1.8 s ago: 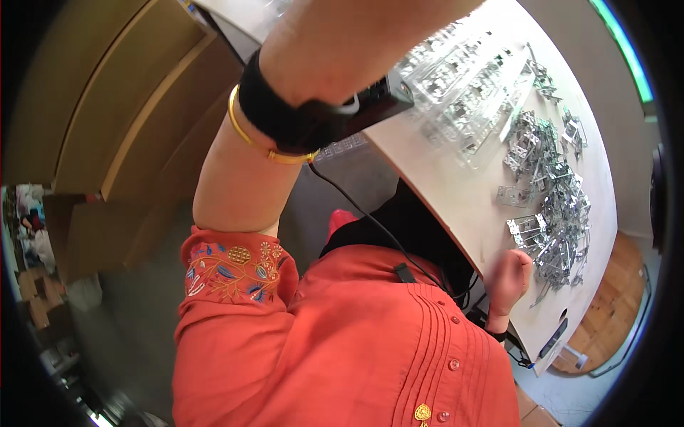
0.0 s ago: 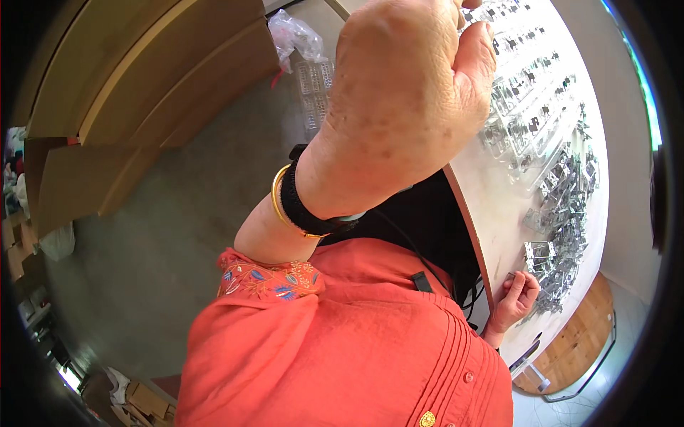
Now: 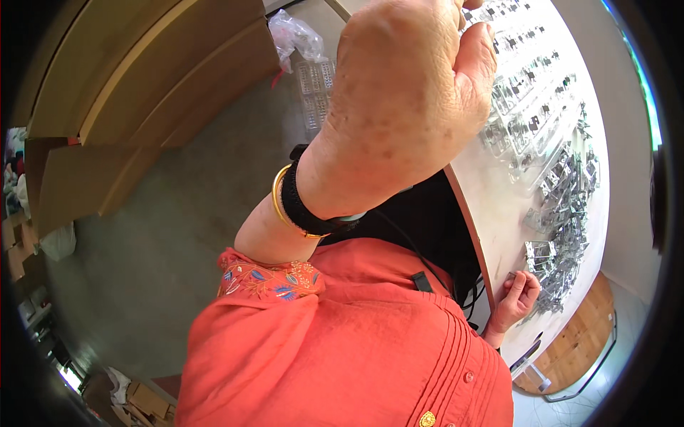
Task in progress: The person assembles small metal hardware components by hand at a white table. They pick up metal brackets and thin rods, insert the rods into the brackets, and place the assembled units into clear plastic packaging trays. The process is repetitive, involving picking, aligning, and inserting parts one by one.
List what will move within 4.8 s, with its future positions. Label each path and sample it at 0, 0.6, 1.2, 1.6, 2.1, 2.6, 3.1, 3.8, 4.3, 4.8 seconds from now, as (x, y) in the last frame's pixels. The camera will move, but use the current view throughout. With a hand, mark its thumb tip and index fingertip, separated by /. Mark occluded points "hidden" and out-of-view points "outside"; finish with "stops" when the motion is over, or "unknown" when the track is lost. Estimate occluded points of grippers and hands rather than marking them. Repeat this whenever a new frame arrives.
left hand: (491, 50)/(495, 30) (521, 72)/(530, 56) (558, 117)/(576, 108) (545, 184)/(560, 185) (504, 238)/(521, 228) (497, 234)/(521, 216) (503, 231)/(523, 210) (504, 222)/(521, 205) (506, 227)/(526, 205) (507, 217)/(528, 202)
right hand: (520, 277)/(521, 275) (518, 279)/(520, 277) (515, 275)/(519, 273) (506, 276)/(510, 276) (496, 275)/(501, 276) (495, 277)/(497, 278) (495, 276)/(497, 277) (495, 276)/(498, 276) (497, 277)/(499, 278) (497, 274)/(504, 275)

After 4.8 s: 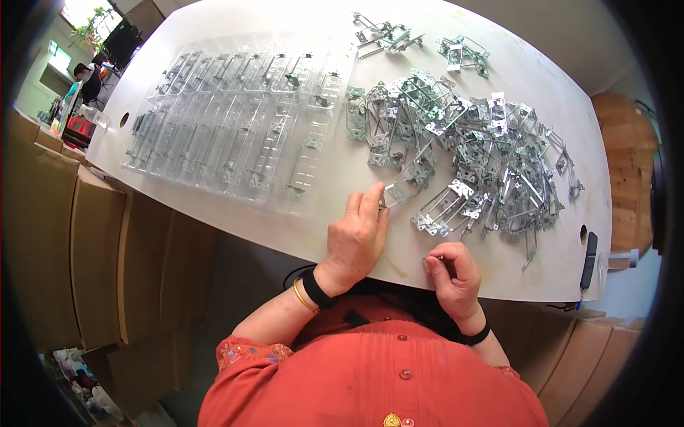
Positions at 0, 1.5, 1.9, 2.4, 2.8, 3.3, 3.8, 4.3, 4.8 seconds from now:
metal frame bracket: (444, 208) (444, 208) (444, 208) (457, 203) (453, 203) (451, 200) (446, 201) (448, 200) (445, 187)
thin dark metal rod: (436, 258) (469, 253) (472, 253) (471, 257) (467, 253) stops
left hand: (383, 212)/(381, 184) (381, 222)/(383, 195) (426, 235)/(424, 207) (436, 235)/(434, 225) (440, 213)/(434, 204) (442, 228)/(437, 209) (426, 229)/(427, 216) (437, 215)/(428, 204) (433, 203)/(427, 198)
right hand: (430, 259)/(435, 255) (474, 252)/(477, 247) (476, 251)/(479, 245) (476, 257)/(478, 254) (472, 253)/(475, 250) stops

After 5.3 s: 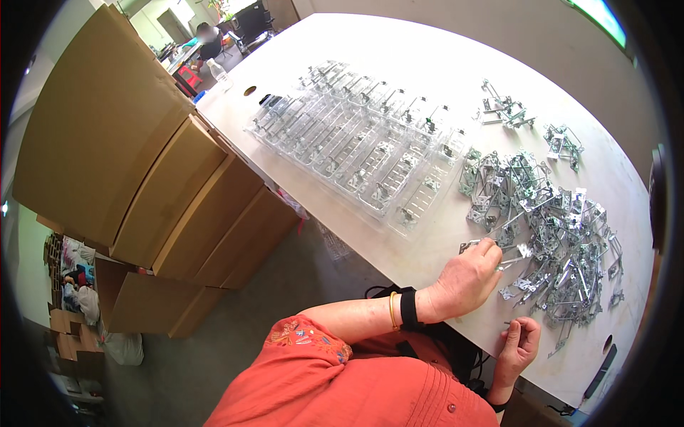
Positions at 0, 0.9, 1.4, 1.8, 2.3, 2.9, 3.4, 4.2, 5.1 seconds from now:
metal frame bracket: (512, 257) (508, 269) (504, 267) (505, 267) (507, 266) (511, 272) (515, 281) (505, 289) (501, 297)
metal frame bracket: hidden hidden hidden (502, 278) (503, 275) (508, 279) (513, 287) (503, 294) (499, 300)
thin dark metal rod: (510, 323) (509, 323) (507, 324) (504, 325) (503, 325) (502, 325) (498, 326) (493, 319) (490, 321)
left hand: (496, 271)/(497, 257) (485, 281)/(488, 272) (482, 280)/(489, 264) (481, 283)/(489, 272) (485, 273)/(489, 269) (489, 271)/(488, 270) (495, 298)/(497, 291) (487, 305)/(484, 302) (479, 324)/(484, 309)
right hand: (513, 324)/(516, 323) (514, 323)/(516, 322) (509, 325)/(512, 324) (505, 325)/(511, 324) (504, 326)/(510, 324) (502, 325)/(508, 324) (496, 329)/(503, 327) (490, 323)/(498, 319) (493, 322)/(499, 320)

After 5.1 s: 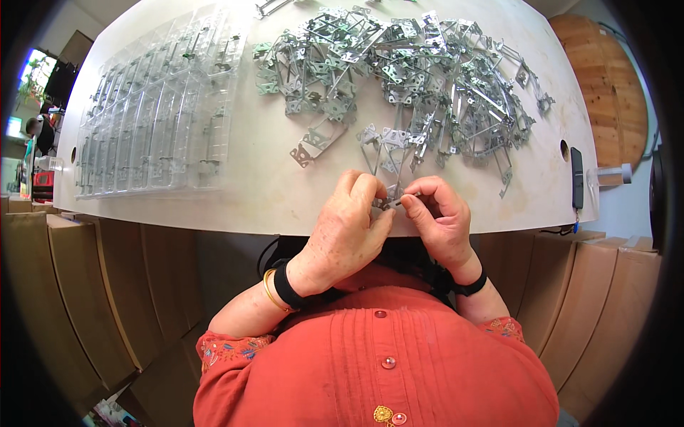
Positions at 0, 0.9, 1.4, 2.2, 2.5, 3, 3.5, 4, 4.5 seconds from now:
metal frame bracket: (390, 171) (370, 160) (385, 188) (396, 188) (397, 185) (399, 183) (402, 189) (404, 186) (396, 190)
metal frame bracket: (392, 175) (377, 164) (384, 180) (387, 183) (387, 180) (389, 176) (368, 174) (342, 125) (372, 131)
thin dark metal rod: (399, 202) (407, 198) (423, 195) (442, 187) (444, 188) (444, 189) (446, 188) (440, 187) (439, 189)
left hand: (387, 212)/(379, 195) (341, 194)/(351, 182) (337, 199)/(352, 190) (360, 205)/(368, 192) (360, 198)/(368, 186) (365, 197)/(372, 185) (337, 197)/(348, 186) (338, 151)/(334, 130) (368, 196)/(361, 176)
right hand: (404, 201)/(409, 195) (411, 199)/(414, 189) (425, 192)/(426, 184) (432, 190)/(437, 182) (434, 191)/(439, 184) (434, 192)/(441, 185) (437, 190)/(443, 184) (439, 187)/(445, 182) (433, 190)/(439, 184)

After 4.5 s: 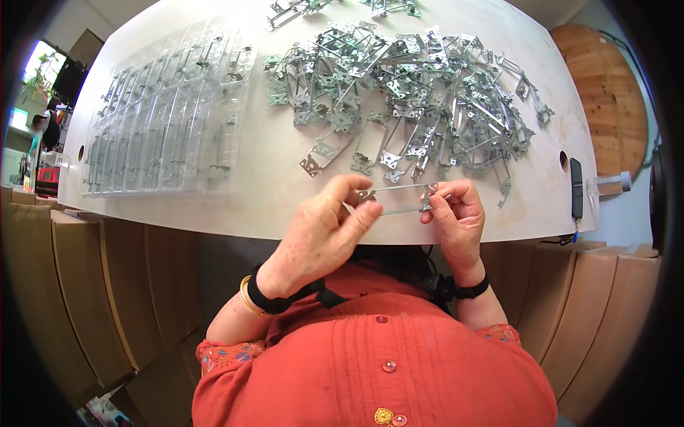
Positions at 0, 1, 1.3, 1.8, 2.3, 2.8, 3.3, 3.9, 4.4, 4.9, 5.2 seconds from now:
metal frame bracket: (398, 200) (308, 134) (327, 130) (336, 165) (356, 205) (340, 199) (340, 199) (340, 199) (341, 198) (352, 197) (359, 204)
metal frame bracket: (326, 151) (326, 151) (346, 138) (352, 139) stops
thin dark metal rod: (439, 199) (418, 211) (418, 211) (417, 207) (419, 203) (416, 208) stops
left hand: (372, 204)/(365, 186) (304, 159)/(307, 155) (321, 155)/(323, 149) (323, 189)/(327, 180) (336, 217)/(335, 200) (302, 209)/(301, 183) (313, 210)/(311, 187) (303, 214)/(300, 185) (315, 206)/(311, 192) (360, 211)/(363, 189) (360, 212)/(364, 198)
right hand: (433, 200)/(440, 195) (425, 210)/(430, 202) (423, 212)/(429, 204) (425, 209)/(429, 201) (426, 202)/(429, 194) (422, 208)/(426, 198) (419, 211)/(423, 200) stops

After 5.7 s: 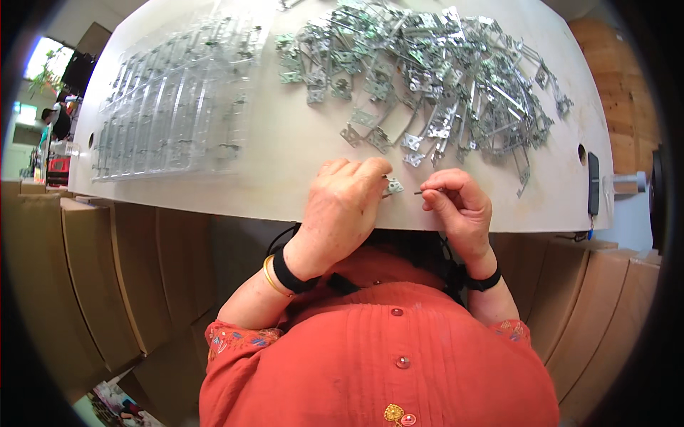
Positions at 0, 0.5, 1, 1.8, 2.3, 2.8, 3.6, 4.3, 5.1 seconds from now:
metal frame bracket: (383, 186) (395, 171) (388, 173) (377, 176) (365, 184) (368, 186) (376, 191) (366, 192) (382, 199)
thin dark metal rod: (423, 191) (423, 185) (425, 181) (420, 181) (419, 183) hidden hidden (413, 189) (399, 188)
left hand: (378, 183)/(385, 176) (384, 182)/(391, 174) (389, 179)/(389, 171) (374, 185)/(378, 172) (367, 197)/(362, 163) (350, 199)/(358, 174) (354, 191)/(364, 180) (350, 192)/(359, 183) (364, 198)/(375, 184)
right hand: (426, 195)/(430, 186) (427, 184)/(429, 178) (426, 181)/(430, 174) (420, 181)/(422, 175) (419, 180)/(421, 176) (423, 199)/(423, 193) (439, 203)/(439, 195) (413, 200)/(414, 183) (402, 196)/(403, 180)

